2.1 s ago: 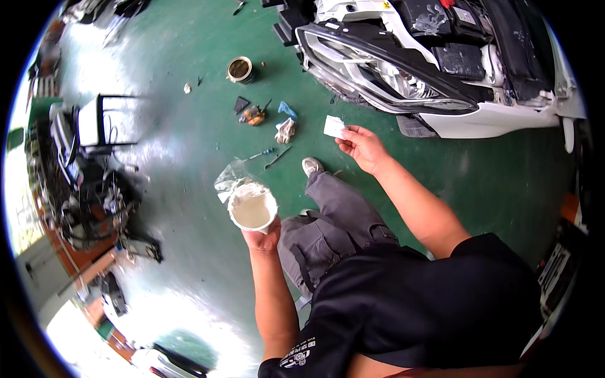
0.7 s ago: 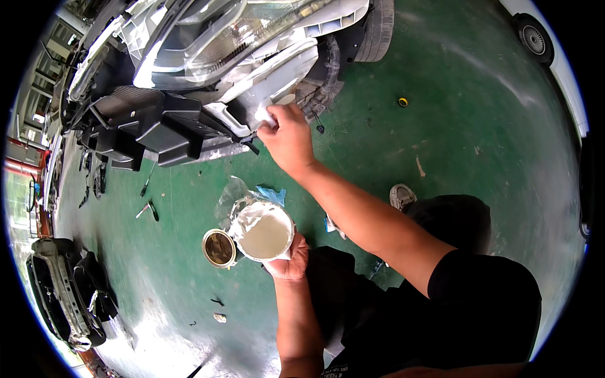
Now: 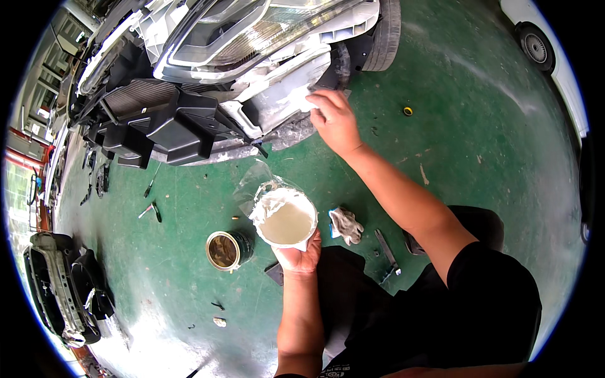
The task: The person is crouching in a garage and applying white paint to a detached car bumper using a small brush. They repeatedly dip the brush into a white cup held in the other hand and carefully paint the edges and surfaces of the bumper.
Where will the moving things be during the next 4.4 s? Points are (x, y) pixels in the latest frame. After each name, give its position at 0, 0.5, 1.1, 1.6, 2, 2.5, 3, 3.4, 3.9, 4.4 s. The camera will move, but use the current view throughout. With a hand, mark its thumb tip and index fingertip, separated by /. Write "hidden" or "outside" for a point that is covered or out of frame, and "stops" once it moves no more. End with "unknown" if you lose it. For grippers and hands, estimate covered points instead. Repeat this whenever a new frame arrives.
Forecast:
white paint cup with plastic liner: (285, 218) (295, 212) (300, 210) (300, 213) (292, 212) (283, 220) (279, 225) (278, 221) stops
small white folded paint applicator: (303, 100) (300, 104) (308, 95) (305, 99) (303, 102) (300, 114) (286, 121) (301, 116) (311, 102) (283, 114)
left hand: (265, 219)/(281, 203) (274, 212)/(291, 194) (279, 212)/(296, 193) (277, 217)/(292, 196) (276, 216)/(287, 199) (266, 222)/(279, 204) (262, 226)/(276, 208) (262, 224)/(274, 205) (268, 220)/(279, 202) (266, 221)/(276, 206)
right hand: (316, 108)/(311, 98) (313, 112)/(306, 103) (319, 102)/(316, 90) (319, 105)/(312, 96) (311, 110)/(310, 99) (309, 121)/(310, 111) (289, 134)/(292, 126) (301, 127)/(305, 123) (315, 114)/(318, 108) (290, 123)/(290, 111)

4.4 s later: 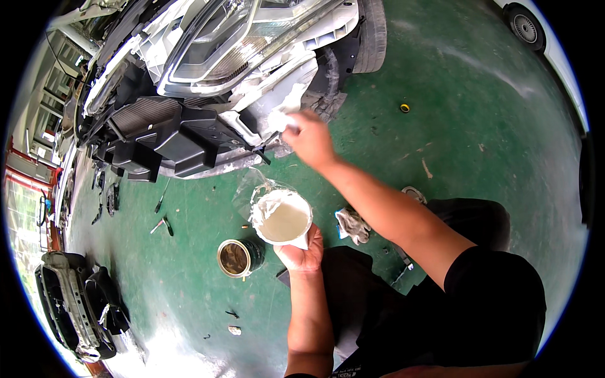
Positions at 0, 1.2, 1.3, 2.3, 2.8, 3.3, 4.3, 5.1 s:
small white folded paint applicator: (281, 121) (319, 76) (319, 76) (317, 84) (306, 88) (302, 97) (306, 112) (288, 127)
right hand: (288, 128)/(287, 117) (319, 84)/(325, 71) (316, 86)/(321, 72) (323, 96)/(324, 82) (314, 98)/(314, 85) (311, 105)/(305, 91) (312, 112)/(310, 110) (293, 135)/(294, 125)

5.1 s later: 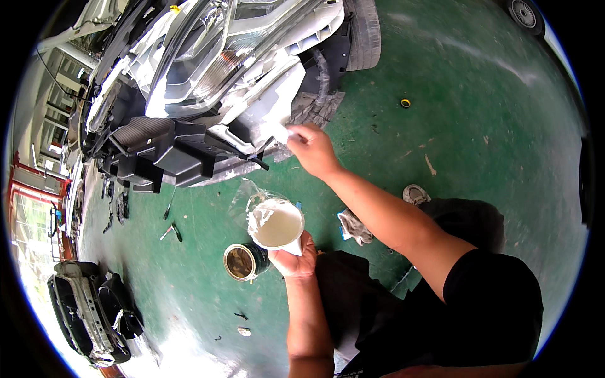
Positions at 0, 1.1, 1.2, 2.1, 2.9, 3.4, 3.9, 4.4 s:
white paint cup with plastic liner: (276, 225) (276, 222) (277, 221) (283, 215) (291, 207) (300, 203) (304, 209) (307, 211)
small white folded paint applicator: (282, 133) (300, 71) (285, 78) (286, 74) (290, 85) (307, 159) (310, 190) (313, 136)
left hand: (267, 228)/(274, 215) (263, 225)/(271, 209) (262, 224)/(271, 206) (274, 220)/(279, 201) (284, 208)/(291, 191) (278, 213)/(287, 194) (273, 216)/(281, 207) (282, 207)/(289, 205)
right hand: (287, 141)/(288, 130) (298, 85)/(302, 67) (286, 90)/(289, 72) (292, 86)/(290, 69) (300, 95)/(295, 82) (327, 152)/(310, 150) (328, 183)/(311, 186) (335, 208)/(331, 204)

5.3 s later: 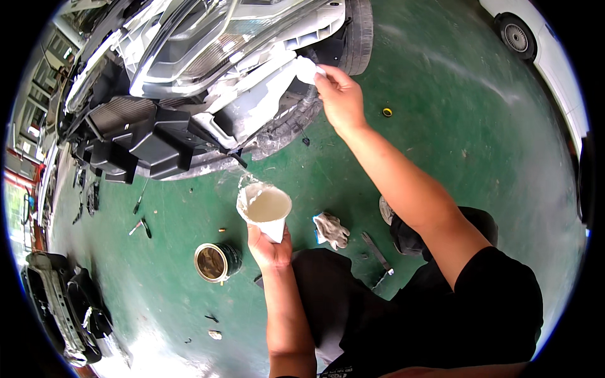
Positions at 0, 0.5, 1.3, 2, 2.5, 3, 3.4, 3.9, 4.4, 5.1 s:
white paint cup with plastic liner: (265, 208) (261, 210) (262, 212) (262, 215) (260, 215) (259, 215) (252, 216) (248, 217) (251, 215) (267, 216)
small white folded paint applicator: (306, 71) (273, 74) (250, 93) (229, 113) (232, 105) (238, 120) (226, 122) (271, 80) (239, 95) (261, 154)
left hand: (248, 219)/(251, 202) (248, 217)/(250, 205) (244, 222)/(250, 205) (242, 223)/(248, 208) (241, 224)/(246, 210) (242, 224)/(245, 209) (240, 222)/(242, 211) (237, 223)/(241, 211) (241, 221)/(244, 209) (247, 221)/(246, 204)
right hand: (315, 76)/(314, 70) (278, 79)/(277, 66) (260, 107)/(259, 90) (242, 123)/(236, 104) (246, 117)/(239, 98) (250, 129)/(247, 116) (236, 132)/(235, 119) (273, 92)/(280, 75) (247, 108)/(246, 90) (280, 144)/(262, 140)

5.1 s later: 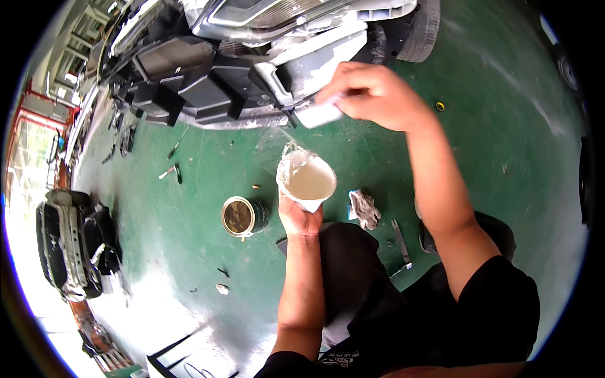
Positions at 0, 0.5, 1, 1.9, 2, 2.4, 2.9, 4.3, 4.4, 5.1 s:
white paint cup with plastic liner: (307, 180) (321, 180) (299, 170) (295, 173) (293, 174) (291, 176) (288, 177) (288, 169) stops
small white folded paint applicator: (319, 113) (324, 77) (329, 46) (362, 39) (350, 39) (299, 62) (354, 39) (372, 37) (364, 33) (364, 37)
left hand: (286, 181)/(288, 164) (290, 175)/(301, 157) (281, 178)/(286, 165) (281, 182)/(286, 167) (280, 184)/(284, 169) (279, 180)/(285, 164) (278, 181)/(284, 168) (286, 170)/(291, 173) (288, 170)/(292, 172) (288, 168)/(295, 164)
right hand: (340, 107)/(322, 100) (341, 182)/(343, 177) (342, 56)/(334, 42) (368, 49)/(369, 36) (356, 49)/(358, 36) (312, 72)/(307, 57) (357, 52)/(361, 38) (371, 46)/(370, 40) (365, 42)/(363, 35) (362, 44)/(358, 39)

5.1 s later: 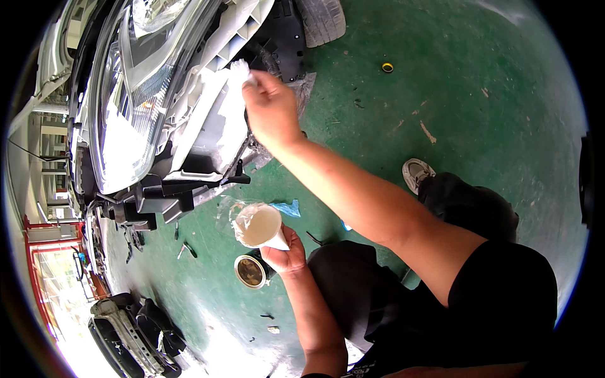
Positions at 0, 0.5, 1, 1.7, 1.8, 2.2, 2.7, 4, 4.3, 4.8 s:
white paint cup with plastic liner: (259, 226) (261, 223) (263, 220) (269, 225) (272, 229) (280, 238) (279, 239) (278, 237) (280, 234) (271, 227)
small white folded paint applicator: (242, 75) (244, 92) (248, 78) (241, 154) (245, 170) (270, 250) (263, 257) (264, 245) (264, 240) (268, 230)
left hand: (257, 228)/(259, 223) (258, 227)/(261, 221) (260, 223)/(262, 215) (257, 235)/(257, 215) (257, 239)/(257, 217) (256, 240)/(255, 219) (258, 240)/(255, 222) (254, 242)/(257, 216) (253, 242)/(258, 217) (250, 236)/(252, 220)
right hand: (244, 85)/(239, 81) (248, 94)/(247, 94) (252, 90)/(255, 76) (248, 146)/(242, 141) (258, 161)/(245, 158) (282, 241)/(266, 243) (279, 250)/(264, 252) (267, 240)/(259, 236) (270, 230)/(258, 231) (276, 222)/(266, 219)

